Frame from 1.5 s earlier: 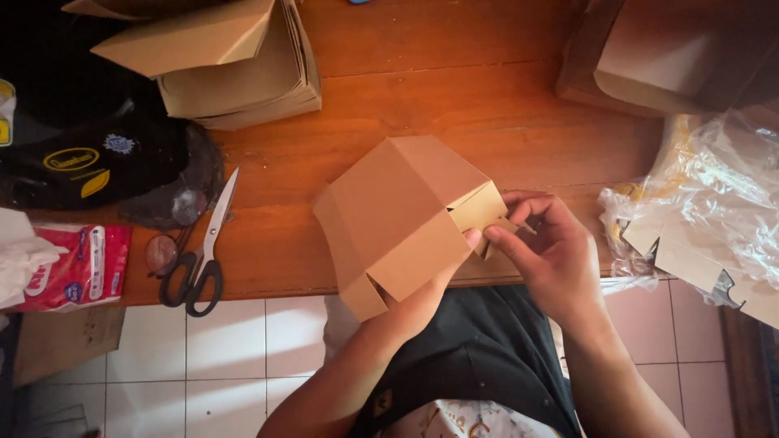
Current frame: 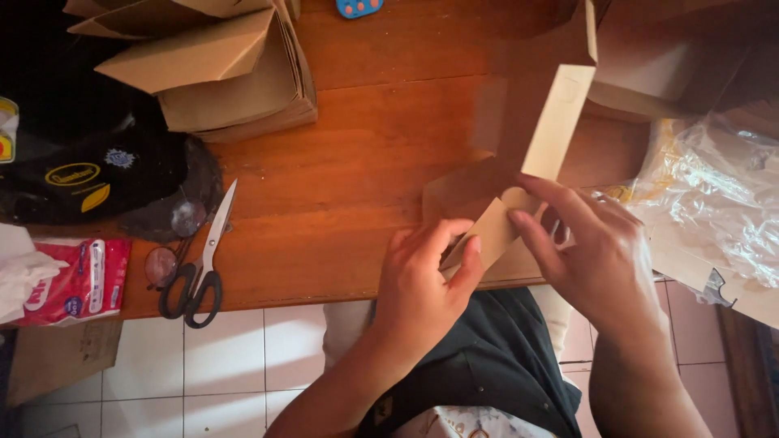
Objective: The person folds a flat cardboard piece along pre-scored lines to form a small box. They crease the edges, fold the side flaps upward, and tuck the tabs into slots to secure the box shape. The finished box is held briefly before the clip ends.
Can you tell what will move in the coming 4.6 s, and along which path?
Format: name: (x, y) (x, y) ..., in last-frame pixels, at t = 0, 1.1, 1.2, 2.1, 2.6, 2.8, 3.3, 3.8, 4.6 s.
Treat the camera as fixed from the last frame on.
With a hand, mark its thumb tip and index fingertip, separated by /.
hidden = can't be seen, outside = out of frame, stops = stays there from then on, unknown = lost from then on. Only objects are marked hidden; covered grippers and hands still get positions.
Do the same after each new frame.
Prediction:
brown cardboard box blank: (517, 176) (461, 198) (462, 199) (461, 214) (463, 212) (457, 210) (478, 161) (423, 194) (412, 215)
left hand: (476, 243)/(473, 237) (467, 220)/(460, 230) (466, 220)/(459, 235) (476, 234)/(471, 229) (466, 237)/(472, 225) (472, 240)/(478, 227) (483, 241)/(489, 231) (444, 242)/(444, 226) (470, 245)/(466, 229)
right hand: (515, 215)/(523, 186) (501, 242)/(472, 231) (495, 247)/(473, 232) (486, 267)/(486, 260) (478, 265)/(477, 260) (485, 259)/(490, 246) (539, 207)/(557, 199) (492, 233)/(508, 218) (490, 232)/(493, 227)

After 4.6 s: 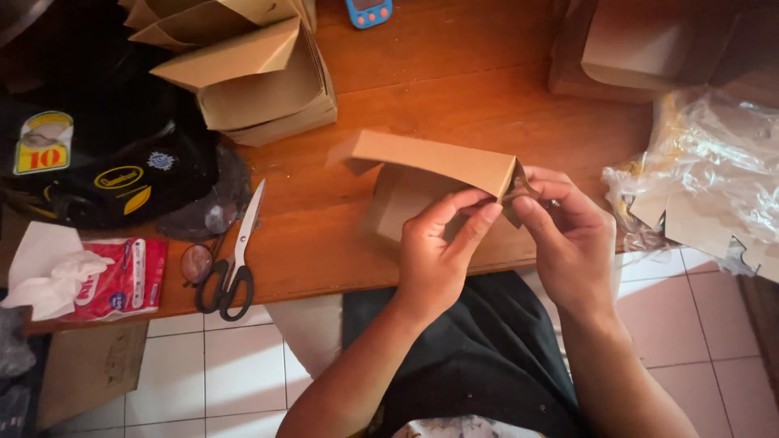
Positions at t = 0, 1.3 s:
brown cardboard box blank: (438, 189) (476, 162)
left hand: (496, 209)/(490, 197) (556, 164)/(547, 156)
right hand: (513, 200)/(516, 196) (561, 164)/(558, 160)

